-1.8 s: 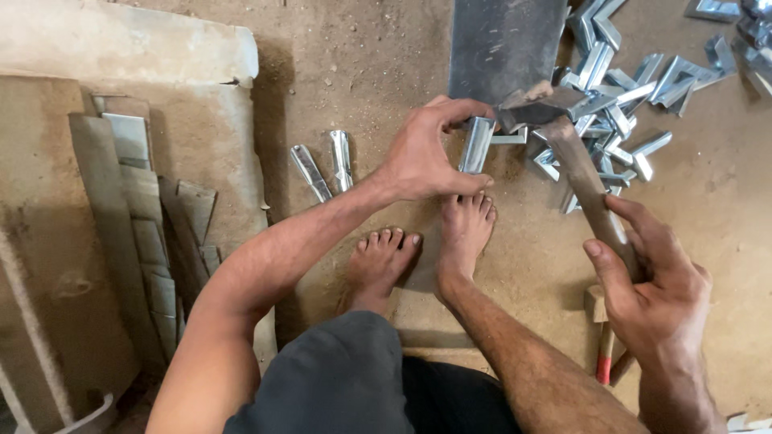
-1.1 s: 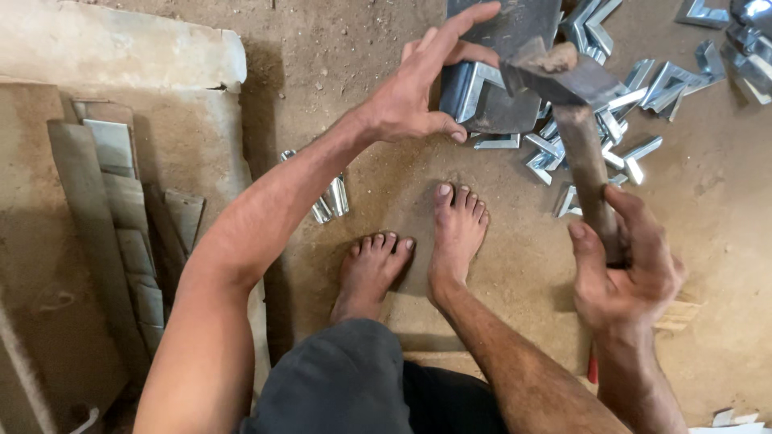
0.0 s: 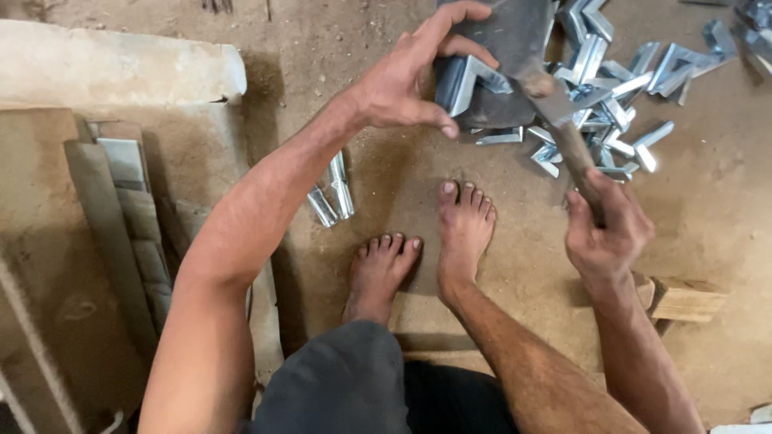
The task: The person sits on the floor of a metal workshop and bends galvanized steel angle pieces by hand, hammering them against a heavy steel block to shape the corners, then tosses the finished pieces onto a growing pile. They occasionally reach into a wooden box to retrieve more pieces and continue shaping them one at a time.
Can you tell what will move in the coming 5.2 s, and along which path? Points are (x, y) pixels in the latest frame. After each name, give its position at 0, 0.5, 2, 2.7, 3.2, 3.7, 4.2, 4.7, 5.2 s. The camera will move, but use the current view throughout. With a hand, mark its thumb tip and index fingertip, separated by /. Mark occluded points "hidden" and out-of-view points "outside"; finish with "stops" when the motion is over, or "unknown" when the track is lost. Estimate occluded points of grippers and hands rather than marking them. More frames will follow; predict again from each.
steel hammer with wooden handle: (569, 139) (557, 141) (578, 112) (488, 153) (544, 154) (513, 178) (482, 191) (515, 221) (490, 210)
galvanized steel angle piece: (468, 77) (466, 74) (404, 100) (435, 109) (425, 141) (436, 116) (436, 100) (422, 92) hidden
galvanized steel angle piece: (341, 184) (341, 184) (341, 184) (341, 184) (341, 184) (341, 184) (341, 184) (341, 184) (337, 167)
left hand: (462, 130)/(478, 5) (472, 142)/(464, 9) (451, 155)/(433, 81) (459, 133)/(429, 61) (433, 156)/(423, 116) (451, 146)/(433, 82) (449, 136)/(441, 66) (430, 116)/(412, 64) (349, 167)/(317, 132)
right hand: (574, 191)/(595, 177) (571, 184)/(590, 175) (574, 187)/(603, 153) (523, 216)/(527, 188) (560, 225)/(578, 203) (539, 246)/(558, 224) (521, 234)/(531, 212) (528, 261)/(549, 243) (498, 256)/(501, 241)

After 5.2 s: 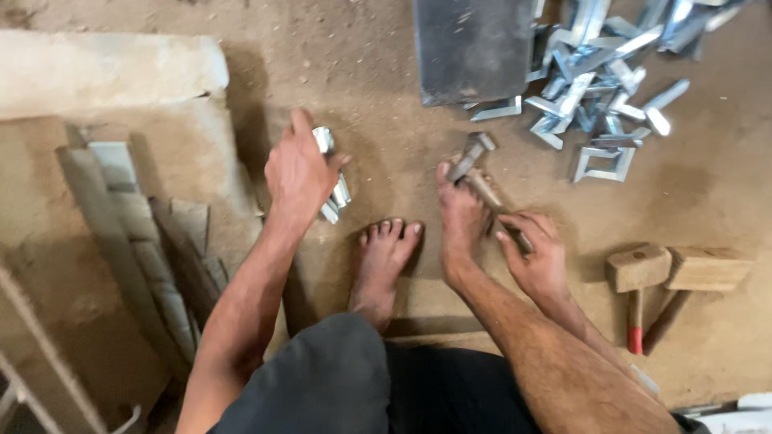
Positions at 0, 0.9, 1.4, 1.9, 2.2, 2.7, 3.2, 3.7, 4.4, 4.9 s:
steel hammer with wooden handle: (484, 188) (507, 162) (507, 162) (507, 162) (507, 162) (507, 162) (487, 195) (489, 160) (461, 155) (470, 148)
galvanized steel angle piece: (328, 154) (466, 170) (481, 211) (481, 209) (480, 219) (467, 211) (404, 77) (403, 70) stops
left hand: (342, 153)/(307, 119) (474, 154)/(480, 152) (484, 198)/(492, 168) (466, 235)/(483, 169) (463, 224)/(480, 192) (452, 222)/(466, 188) (409, 93)/(402, 62) (412, 81)/(409, 46) (411, 80)/(409, 43) (408, 86)/(401, 58)
right hand: (503, 236)/(505, 219) (471, 204)/(482, 194) (469, 209)/(475, 210) (469, 221)/(471, 217) (469, 226)/(475, 218) (485, 219)/(491, 185) (516, 241)/(529, 225) (525, 233)/(546, 201) (515, 219)/(531, 178) (522, 218)/(537, 178)

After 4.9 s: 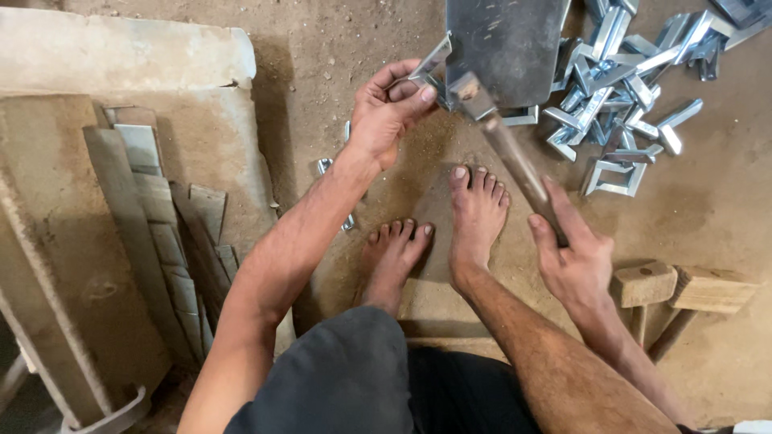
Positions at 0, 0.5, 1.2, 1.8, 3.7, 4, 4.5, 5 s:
steel hammer with wooden handle: (503, 145) (503, 156) (516, 139) (602, 133) (614, 139) (588, 118) (609, 120) (556, 63)
galvanized steel angle piece: (429, 70) (418, 81) (429, 84) (461, 30) (496, 84) (494, 105) (483, 48) (482, 48)
left hand: (431, 88)/(426, 60) (424, 98)/(410, 91) (433, 104)/(418, 96) (453, 77)/(437, 35) (507, 127)/(508, 58) (500, 141)/(501, 76) (483, 113)/(481, 13) (483, 116)/outside
right hand: (535, 224)/(553, 185) (540, 226)/(559, 191) (543, 221)/(561, 184) (581, 219)/(593, 192) (623, 230)/(649, 181) (622, 239)/(649, 183) (623, 228)/(658, 178) (583, 178)/(614, 125)

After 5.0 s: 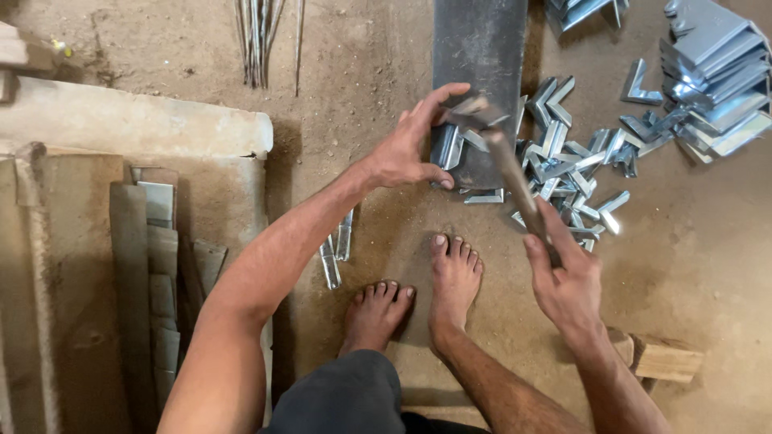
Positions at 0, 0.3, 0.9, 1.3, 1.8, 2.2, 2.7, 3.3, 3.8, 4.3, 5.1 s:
steel hammer with wooden handle: (507, 166) (508, 163) (518, 195) (546, 220) (525, 208) (524, 193) (521, 168) (518, 207) (468, 220) (508, 223) (518, 264)
galvanized steel angle piece: (454, 145) (453, 144) (450, 146) (455, 161) (452, 155) (451, 157) (455, 155) (428, 178) (428, 166) (429, 173) (394, 158)
left hand: (454, 194)/(462, 88) (450, 194)/(463, 84) (440, 196)/(466, 99) (481, 147)/(466, 102) (453, 207)/(458, 102) (443, 206)/(464, 104) (446, 207)/(466, 99) (446, 203)/(439, 171) (450, 192)/(429, 136) (442, 198)/(431, 157) (413, 165)/(406, 131)
right hand: (534, 247)/(553, 206) (532, 244)/(548, 203) (540, 259)/(556, 226) (551, 276)/(571, 248) (538, 263)/(554, 236) (531, 258)/(548, 224) (535, 258)/(550, 216) (536, 287)/(551, 250) (508, 282)/(515, 246) (529, 295)/(544, 260) (532, 312)/(545, 290)

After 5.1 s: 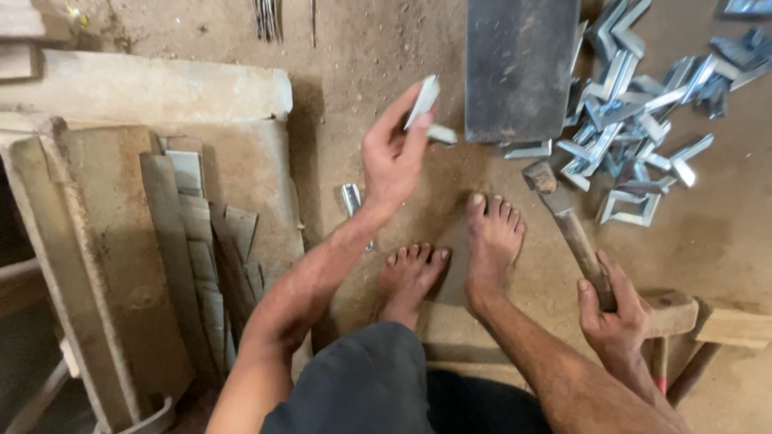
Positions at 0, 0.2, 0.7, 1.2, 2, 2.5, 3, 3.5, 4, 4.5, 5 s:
steel hammer with wooden handle: (569, 225) (531, 227) (540, 185) (540, 185) (540, 185) (540, 185) (540, 185) (539, 225) (547, 201) (512, 172) (502, 179)
galvanized steel angle piece: (425, 108) (632, 142) hidden hidden hidden hidden hidden hidden hidden hidden hidden
galvanized steel angle piece: (379, 189) (379, 189) (386, 188) (389, 187) (492, 203) (501, 236) (510, 230) (486, 150) (475, 123) (468, 114) (469, 114)
straight galvanized steel channel strip: (353, 205) (353, 205) (353, 205) (428, 236) (368, 225) stops
left hand: (447, 116)/(438, 74) (487, 128)/(482, 83) (397, 183)/(374, 146) (391, 195)/(378, 163) (483, 168)/(494, 170) (503, 207)/(501, 195) (492, 261)/(520, 202) (476, 176)/(457, 117) (475, 149)/(462, 78) (476, 153)/(464, 83) (472, 149)/(467, 85)
right hand: (581, 275)/(598, 252) (555, 284)/(567, 270) (482, 246)/(484, 223) (467, 236)/(469, 209) (486, 230)/(500, 206) (483, 239)/(494, 243) (500, 248)/(479, 241) (548, 279)/(559, 268) (558, 265)/(583, 240) (546, 242)/(557, 217) (548, 242)/(556, 219)

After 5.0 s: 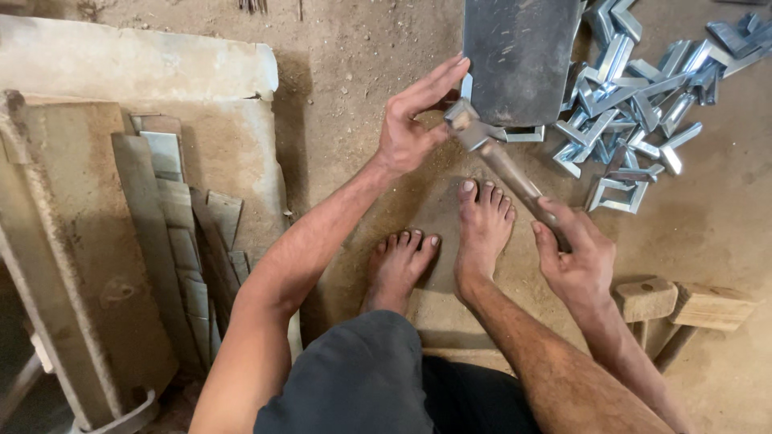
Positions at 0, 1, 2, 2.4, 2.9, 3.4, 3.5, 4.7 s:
steel hammer with wooden handle: (501, 163) (613, 151) (559, 100) (580, 116) (589, 132) (614, 152) (594, 123) (555, 100)
galvanized steel angle piece: (466, 94) (507, 78) (493, 90) (491, 87) (497, 81) (501, 64) (497, 72) (487, 83)
left hand: (466, 133)/(463, 65) (521, 129)/(528, 46) (485, 150)/(508, 15) (480, 147)/(510, 20) (484, 143)/(517, 20) (511, 136)/outside (501, 138)/outside (486, 145)/outside
right hand: (541, 229)/(550, 206) (615, 253)/(647, 209) (586, 191)/(609, 155) (585, 202)/(604, 172) (597, 203)/(615, 186) (604, 203)/(632, 192) (599, 186)/(622, 174) (584, 186)/(596, 151)

